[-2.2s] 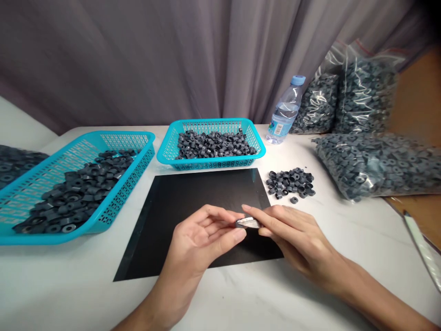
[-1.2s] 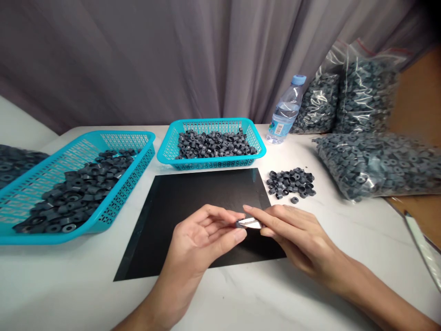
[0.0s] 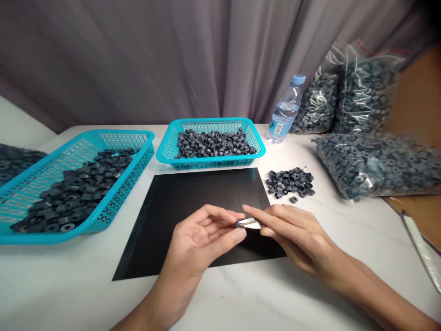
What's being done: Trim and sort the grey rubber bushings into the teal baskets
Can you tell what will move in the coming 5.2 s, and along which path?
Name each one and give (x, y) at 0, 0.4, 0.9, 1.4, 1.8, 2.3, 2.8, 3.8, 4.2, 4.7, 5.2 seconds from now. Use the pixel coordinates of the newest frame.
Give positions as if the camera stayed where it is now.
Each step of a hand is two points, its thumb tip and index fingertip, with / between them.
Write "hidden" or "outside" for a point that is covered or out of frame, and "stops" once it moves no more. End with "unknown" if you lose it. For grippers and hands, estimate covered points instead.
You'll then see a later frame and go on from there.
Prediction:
pink-handled metal snips: (257, 224) (257, 225) (257, 224) (259, 222) (267, 202) (257, 201) (253, 206) (244, 216) (307, 226) (354, 238) (370, 248)
smaller teal basket of bushings: (212, 143) (212, 143) (212, 143) (212, 143) (212, 143) (212, 143) (212, 143) (212, 143) (200, 139) (207, 162) (209, 196)
larger teal basket of bushings: (74, 187) (74, 187) (74, 187) (74, 187) (74, 187) (74, 187) (74, 187) (45, 204) (66, 207) stops
grey rubber bushing: (239, 223) (239, 224) (239, 224) (239, 223) (240, 221) (235, 223) (229, 222) hidden hidden hidden hidden
left hand: (245, 229)/(231, 225) (245, 230)/(231, 225) (246, 229)/(232, 225) (245, 229)/(231, 225) (243, 227)/(232, 222) (234, 231)/(236, 220) (227, 223)/(234, 219) (79, 209)/(93, 181) (188, 163)/(192, 154) (189, 194)/(196, 192) (199, 245)/(195, 235)
right hand: (267, 232)/(247, 208) (268, 233)/(248, 209) (268, 233)/(248, 209) (269, 231)/(250, 208) (276, 212)/(260, 188) (264, 209)/(252, 192) (258, 213)/(248, 198) (252, 220)/(239, 200) (311, 234)/(305, 223) (348, 243)/(342, 232) (357, 243)/(354, 233)

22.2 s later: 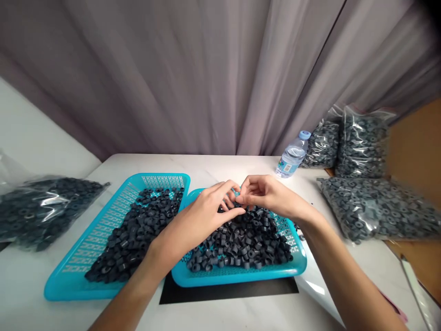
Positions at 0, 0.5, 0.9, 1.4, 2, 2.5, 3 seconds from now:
smaller teal basket of bushings: (239, 237) (239, 237) (238, 234) (241, 229) stops
left hand: (245, 210)/(240, 201) (237, 207)/(239, 205) (236, 207)/(242, 205) (233, 208)/(237, 207) (237, 209)/(243, 207) (240, 210)/(245, 206) (243, 208)/(250, 202)
right hand: (234, 201)/(241, 198) (266, 193)/(265, 191) (270, 191)/(267, 192) (266, 192)/(264, 192) (258, 204)/(257, 206) (251, 205)/(250, 208) (249, 202)/(250, 209)

